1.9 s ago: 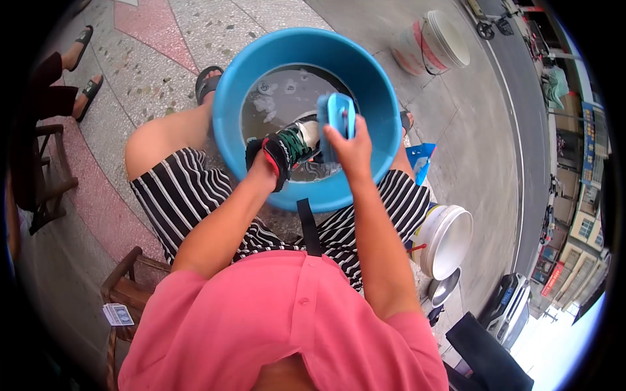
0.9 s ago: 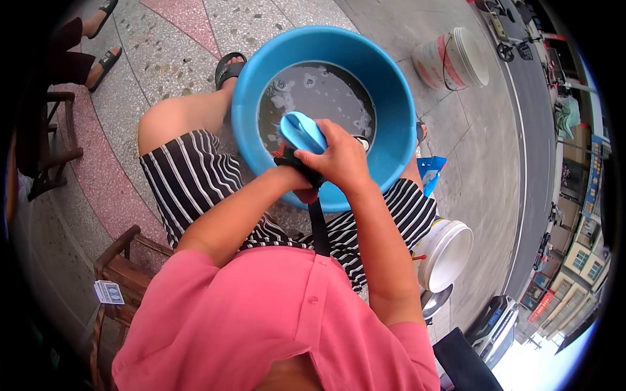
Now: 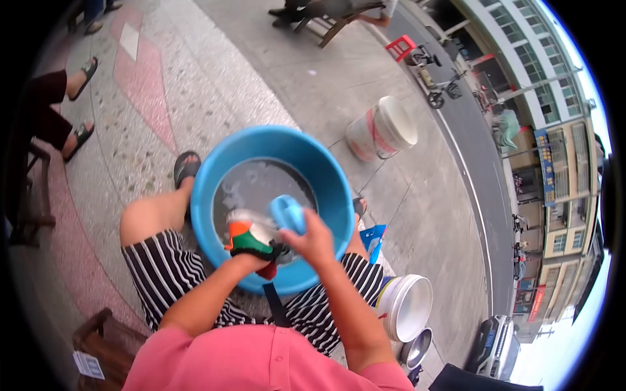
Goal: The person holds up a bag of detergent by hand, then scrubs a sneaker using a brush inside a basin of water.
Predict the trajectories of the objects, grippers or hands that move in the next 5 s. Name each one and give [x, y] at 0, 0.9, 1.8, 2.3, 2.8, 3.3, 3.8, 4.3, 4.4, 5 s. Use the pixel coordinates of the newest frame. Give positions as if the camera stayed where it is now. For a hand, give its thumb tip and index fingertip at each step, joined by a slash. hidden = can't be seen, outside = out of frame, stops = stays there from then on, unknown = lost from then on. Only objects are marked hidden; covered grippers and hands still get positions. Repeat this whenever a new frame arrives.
green, orange and white sneaker: [254, 239] [261, 231] [240, 207] [250, 221] [241, 203] [243, 207] [264, 223] [279, 239] [270, 237] [248, 239]
blue scrub brush: [288, 216] [331, 203] [265, 251] [290, 189] [295, 226] [283, 251] [305, 246] [334, 227] [318, 237] [287, 224]
left hand: [276, 249]/[274, 248] [266, 250]/[263, 248] [223, 207]/[242, 198] [232, 211]/[251, 204] [217, 193]/[235, 185] [221, 193]/[241, 184] [268, 234]/[278, 219] [281, 247]/[293, 238] [272, 234]/[284, 232] [251, 226]/[259, 227]
right hand: [281, 235]/[297, 214] [320, 215]/[337, 204] [261, 254]/[274, 242] [278, 195]/[300, 185] [283, 231]/[299, 220] [280, 253]/[286, 244] [303, 248]/[305, 241] [323, 234]/[341, 226] [307, 247]/[327, 234] [281, 241]/[300, 225]

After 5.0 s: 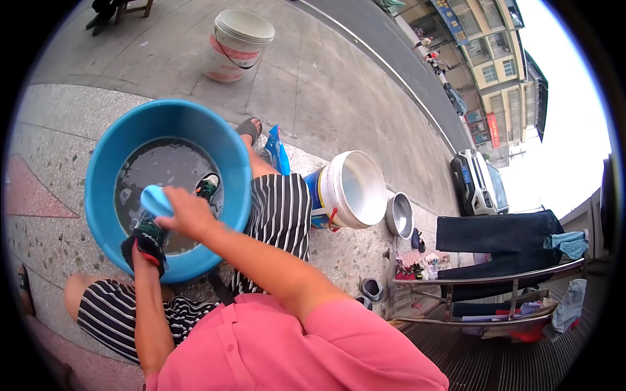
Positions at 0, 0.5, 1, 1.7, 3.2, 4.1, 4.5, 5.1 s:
green, orange and white sneaker: [149, 239] [153, 232] [155, 229] [156, 246] [184, 238] [155, 231] [143, 222] [131, 231]
blue scrub brush: [156, 202] [176, 197] [187, 181] [163, 226] [154, 215] [139, 174] [188, 221] [141, 232]
left hand: [142, 226]/[149, 222] [162, 223]/[162, 203] [166, 231]/[170, 240] [185, 243]/[182, 234] [181, 241]/[171, 223] [171, 239]/[150, 214] [160, 235]/[138, 216] [158, 235]/[146, 220]
right hand: [163, 222]/[169, 192] [172, 207]/[183, 183] [187, 203]/[200, 180] [168, 239]/[175, 211] [157, 230]/[165, 202] [132, 186]/[148, 166] [185, 232]/[190, 207] [142, 245]/[144, 211]

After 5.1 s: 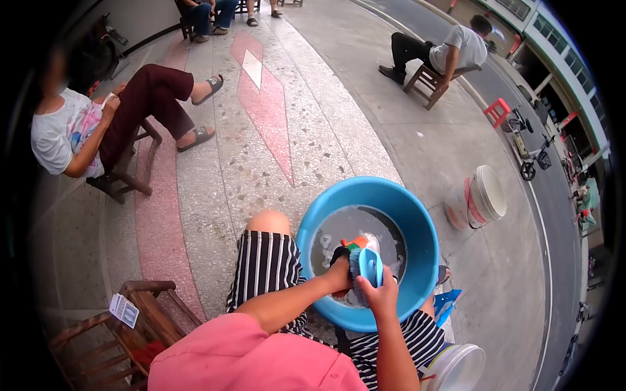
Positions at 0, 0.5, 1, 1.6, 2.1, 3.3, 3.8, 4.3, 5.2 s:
green, orange and white sneaker: [350, 256] [358, 283] [361, 285] [364, 285] [364, 282] [368, 266] [373, 277] [372, 268] [365, 249]
blue scrub brush: [367, 269] [385, 254] [389, 264] [398, 268] [397, 251] [410, 268] [408, 273] [405, 271] [385, 269]
left hand: [363, 279]/[366, 263] [357, 289]/[361, 273] [358, 291]/[364, 278] [359, 293]/[367, 279] [358, 290]/[364, 273] [363, 280]/[365, 263] [360, 271]/[373, 264] [360, 259]/[373, 248] [362, 265]/[368, 259]
right hand: [361, 275]/[379, 262] [378, 263]/[395, 253] [381, 270]/[396, 263] [393, 269]/[403, 264] [388, 256]/[406, 251] [417, 263]/[411, 265] [412, 270]/[405, 266] [407, 269]/[406, 262] [379, 275]/[397, 262]

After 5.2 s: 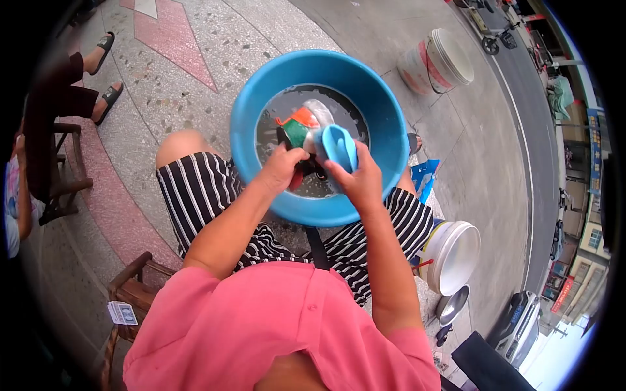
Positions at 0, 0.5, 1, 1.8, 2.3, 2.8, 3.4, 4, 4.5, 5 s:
green, orange and white sneaker: [304, 132] [298, 142] [305, 153] [303, 153] [290, 154] [293, 144] [317, 150] [333, 110] [339, 125] [343, 118]
blue scrub brush: [336, 151] [344, 139] [340, 122] [359, 120] [344, 160] [364, 153] [354, 178] [356, 156] [359, 163] [370, 156]
left hand: [306, 153]/[313, 143] [310, 145]/[315, 136] [320, 163]/[323, 153] [321, 172]/[322, 162] [317, 177]/[312, 168] [320, 180]/[314, 170] [306, 203]/[305, 193] [322, 172]/[326, 158] [327, 193]/[322, 176] [320, 132]/[309, 87]
right hand: [330, 160]/[351, 139] [335, 142]/[355, 130] [334, 134]/[356, 125] [349, 125]/[369, 118] [334, 161]/[351, 149] [376, 144]/[363, 141] [366, 180]/[343, 168] [379, 162]/[353, 137] [383, 172]/[359, 136] [391, 165]/[365, 131]

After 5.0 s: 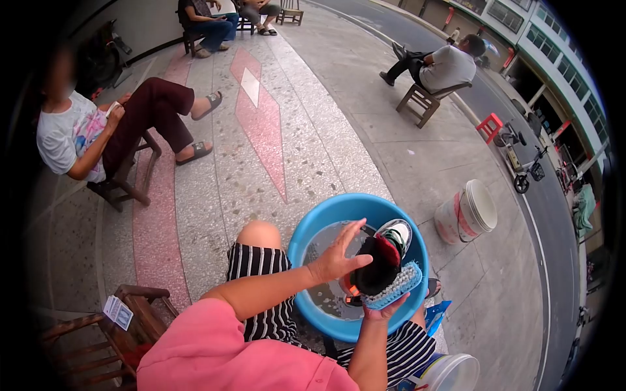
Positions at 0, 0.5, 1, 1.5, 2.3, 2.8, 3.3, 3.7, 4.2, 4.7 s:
green, orange and white sneaker: [382, 256] [355, 261] [351, 238] [350, 250] [340, 271] [341, 280] [336, 280] [346, 282] [340, 263] [344, 263]
blue scrub brush: [394, 285] [371, 279] [371, 260] [371, 280] [382, 271] [372, 270] [361, 286] [390, 279] [360, 288] [370, 289]
left hand: [369, 260]/[369, 231] [351, 266]/[355, 268] [342, 239]/[351, 244] [342, 254]/[352, 253] [340, 268]/[350, 270] [344, 274]/[352, 278] [345, 276]/[356, 280] [346, 276]/[358, 285] [347, 262]/[357, 266] [348, 261]/[357, 265]
right hand: [407, 293]/[395, 268] [379, 276]/[370, 269] [360, 265]/[387, 254] [363, 280]/[381, 275] [369, 276]/[389, 266] [365, 273]/[378, 268] [351, 293]/[370, 282] [388, 279]/[397, 278] [348, 297]/[369, 282] [360, 296]/[377, 283]

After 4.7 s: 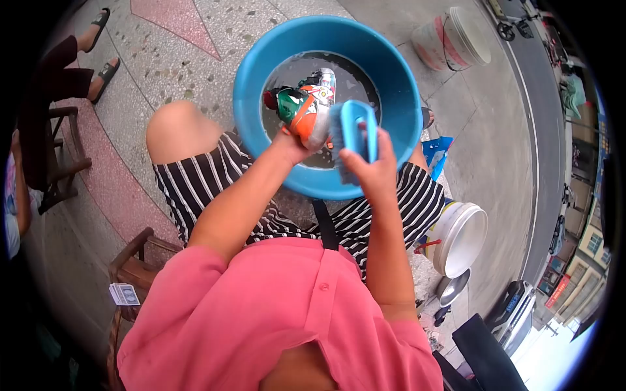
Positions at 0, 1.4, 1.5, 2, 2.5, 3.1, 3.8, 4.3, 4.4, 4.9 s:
blue scrub brush: [354, 137] [377, 128] [361, 117] [366, 117] [361, 114] [335, 121] [375, 120] [374, 123] [352, 116] [341, 120]
left hand: [311, 100]/[326, 104] [314, 116]/[321, 113] [318, 122]/[324, 120] [317, 121]/[324, 120] [316, 122]/[323, 121] [318, 123]/[323, 124] [320, 123]/[327, 120] [317, 123]/[324, 120] [319, 126]/[325, 123] [321, 125]/[327, 124]
right hand: [341, 150]/[362, 126] [364, 136]/[385, 123] [349, 131]/[371, 114] [350, 132]/[374, 114] [346, 131]/[368, 115] [329, 135]/[350, 117] [362, 127]/[383, 117] [361, 131]/[382, 121] [342, 133]/[363, 117] [335, 133]/[358, 115]

